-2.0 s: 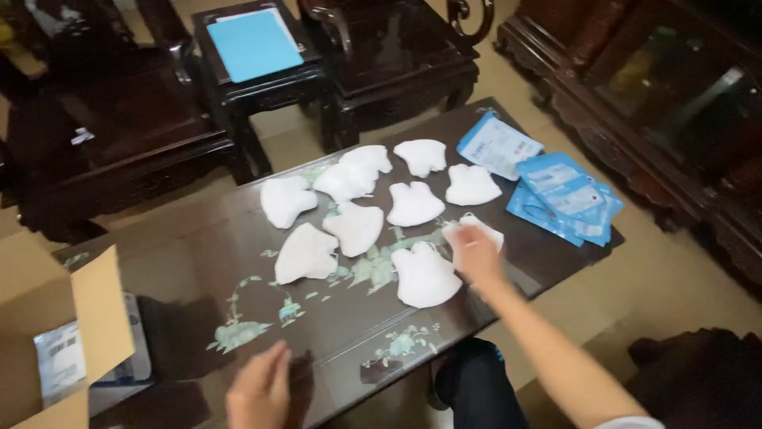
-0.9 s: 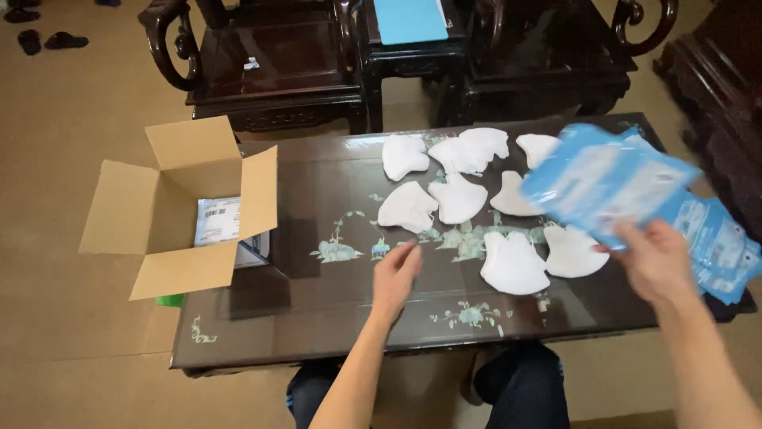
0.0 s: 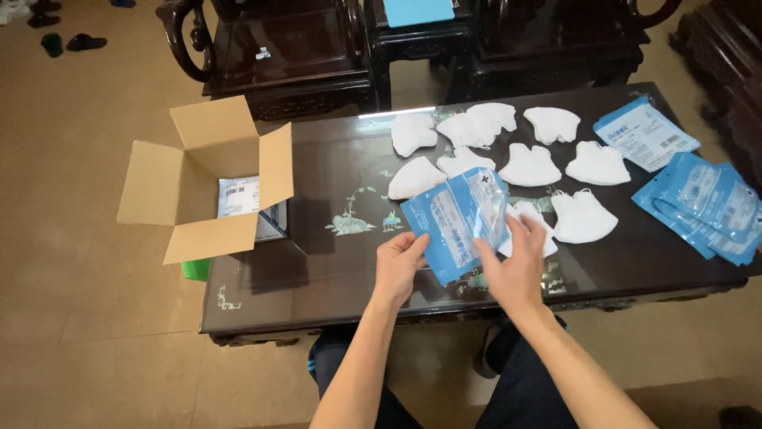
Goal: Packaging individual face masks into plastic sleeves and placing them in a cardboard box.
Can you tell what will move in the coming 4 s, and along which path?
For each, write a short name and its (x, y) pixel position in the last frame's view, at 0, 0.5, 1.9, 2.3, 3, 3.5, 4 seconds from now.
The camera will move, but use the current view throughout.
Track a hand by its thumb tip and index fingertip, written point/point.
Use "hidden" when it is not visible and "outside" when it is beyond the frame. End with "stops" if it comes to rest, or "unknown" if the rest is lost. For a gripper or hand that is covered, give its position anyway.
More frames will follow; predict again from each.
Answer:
blue plastic sleeve: (458, 223) (436, 230) (453, 214) (465, 225) (529, 203) (498, 221) (478, 227)
stack of white face masks: (414, 179) (414, 179) (414, 179) (414, 179) (422, 179) (411, 219) (412, 223)
left hand: (428, 237)/(429, 240) (444, 238)/(438, 223) (422, 238)/(426, 232) (464, 262)/(466, 255) (419, 182)/(406, 164) (414, 230)/(389, 212) (398, 226)/(397, 222)
right hand: (478, 240)/(507, 218) (461, 233)/(455, 232) (488, 220)/(484, 211) (481, 198)/(473, 199) (553, 218)/(551, 209) (482, 248)/(482, 236) (464, 258)/(457, 246)

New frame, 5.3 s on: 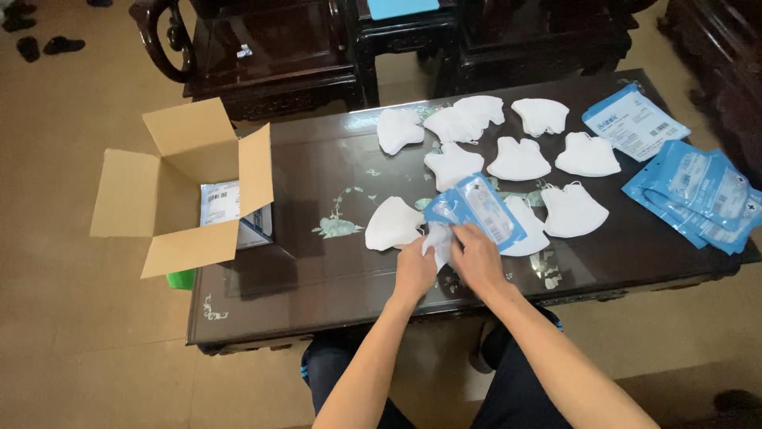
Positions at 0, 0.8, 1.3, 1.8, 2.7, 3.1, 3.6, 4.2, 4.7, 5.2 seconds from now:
blue plastic sleeve: (475, 216) (443, 220) (450, 226) (467, 219) (441, 207) (447, 191) (471, 208) (471, 212) stops
white folded face mask: (437, 244) (428, 221) (444, 225) (454, 228) hidden hidden hidden hidden hidden hidden
left hand: (433, 246)/(430, 239) (439, 222)/(439, 213) (447, 225)/(431, 217) (461, 241)/(462, 221) (456, 222)/(447, 221) (455, 215)/(458, 223) (453, 226)/(456, 227) (392, 234)/(374, 222) (389, 235)/(380, 234) (381, 239)/(376, 226)
right hand: (454, 238)/(449, 229) (440, 248)/(434, 242) (449, 233)/(457, 225) (470, 243)/(472, 227) (454, 239)/(449, 222) (473, 218)/(475, 229) (471, 233)/(473, 240) (479, 225)/(471, 219) (460, 231)/(464, 221) (453, 231)/(454, 234)

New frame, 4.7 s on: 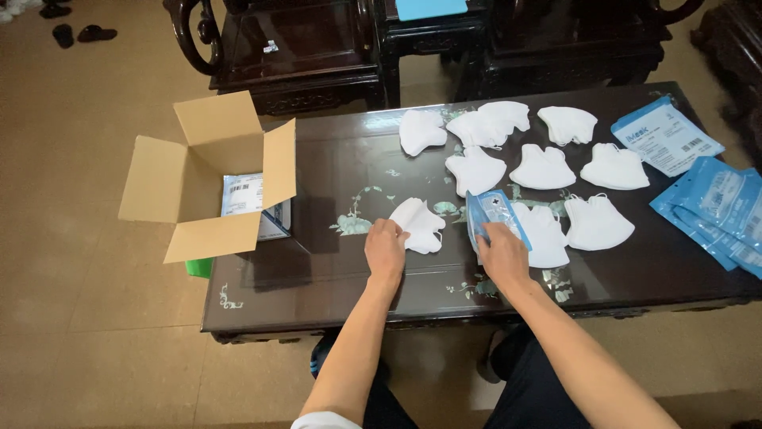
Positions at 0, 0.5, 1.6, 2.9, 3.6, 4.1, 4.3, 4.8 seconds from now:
blue plastic sleeve: (497, 222) (496, 223) (485, 220) (489, 223) (480, 228) (451, 232) (446, 230) (445, 226)
white folded face mask: (414, 223) (415, 224) (448, 231) (455, 247) (455, 241) hidden hidden hidden
left hand: (406, 237)/(397, 236) (399, 240)/(394, 227) (467, 231)/(462, 227) (445, 251)/(449, 240) (463, 244)/(462, 246) (459, 243)/(437, 229) (462, 236)/(439, 225) (471, 231)/(445, 224)
right hand: (479, 237)/(484, 227) (472, 237)/(473, 240) (484, 245)/(481, 233) (471, 251)/(469, 234) (470, 258)/(463, 239) (455, 264)/(448, 245) (455, 261)/(449, 244) (472, 261)/(466, 240)

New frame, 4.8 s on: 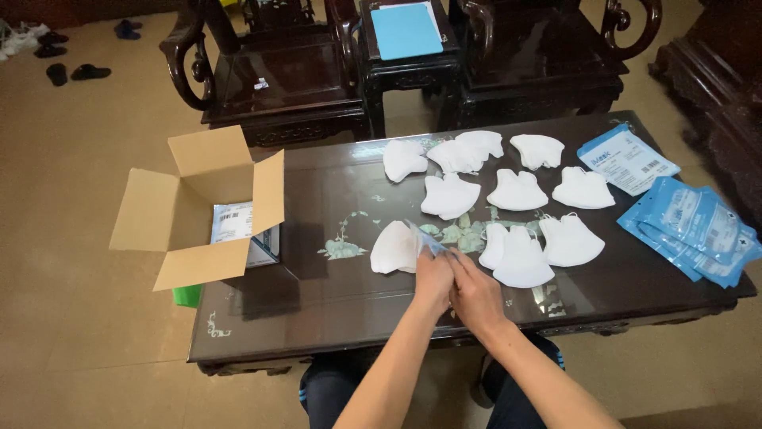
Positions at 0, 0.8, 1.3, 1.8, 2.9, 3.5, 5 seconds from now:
blue plastic sleeve: (429, 243) (460, 226) (462, 238) (464, 239) (465, 239) (463, 231) (440, 232)
white folded face mask: hidden hidden (403, 244) (404, 244) (405, 242) (434, 256) hidden
left hand: (453, 246)/(429, 242) (402, 257)/(384, 247) (399, 256)/(387, 249) (399, 256)/(384, 243) (397, 253)/(384, 237) (430, 266)/(428, 249) (464, 239)/(459, 242)
right hand: (455, 276)/(448, 256) (473, 246)/(466, 230) (451, 266)/(447, 251) (446, 265)/(443, 252) (446, 265)/(443, 251) (448, 259)/(451, 244) (455, 264)/(451, 248)

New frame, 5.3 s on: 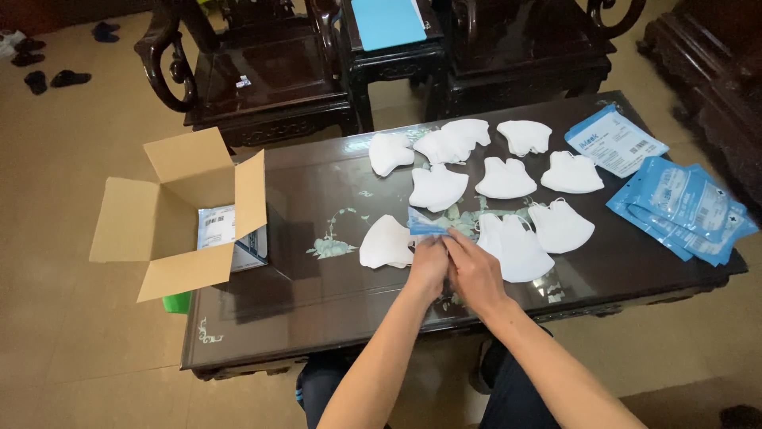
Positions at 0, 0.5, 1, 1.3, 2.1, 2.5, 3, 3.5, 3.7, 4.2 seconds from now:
blue plastic sleeve: (429, 225) (433, 218) (444, 209) (481, 191) (456, 221) stops
white folded face mask: hidden hidden hidden hidden (392, 238) (393, 238) (391, 234) (417, 235) (418, 239) (420, 232)
left hand: (450, 236)/(452, 236) (446, 241)/(453, 248) (454, 227)/(460, 233) (422, 223)/(421, 216) (391, 254)/(371, 236) (393, 254)/(375, 237) (388, 248)/(378, 240) (425, 237)/(412, 234) (422, 244)/(412, 235) (430, 227)/(423, 233)
right hand: (449, 255)/(444, 239) (450, 256)/(448, 236) (462, 239)/(461, 220) (500, 213)/(495, 191) (438, 245)/(436, 232) (432, 245)/(433, 231) (432, 248)/(433, 233) (434, 253)/(440, 250) (434, 250)/(434, 240) (435, 253)/(430, 242)

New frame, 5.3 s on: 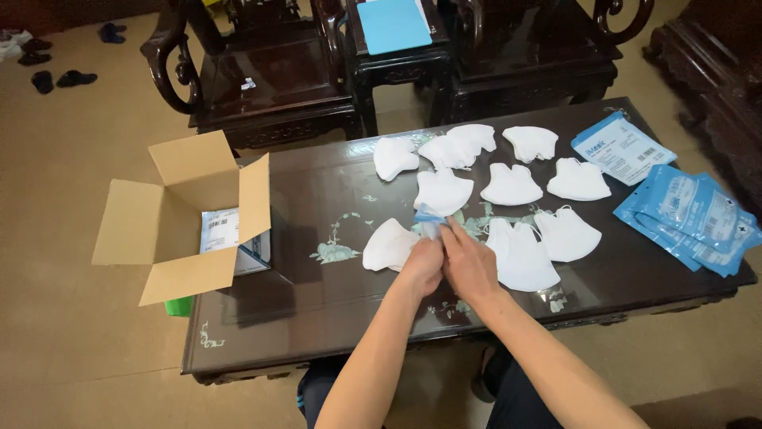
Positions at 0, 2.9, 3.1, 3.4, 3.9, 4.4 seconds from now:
blue plastic sleeve: (431, 223) (435, 243) (435, 237) (442, 240) (435, 228) (443, 224)
left hand: (447, 238)/(442, 237) (454, 216)/(453, 208) (438, 269)/(437, 261) (466, 255)/(462, 248) (453, 241)/(445, 233) (413, 256)/(376, 227)

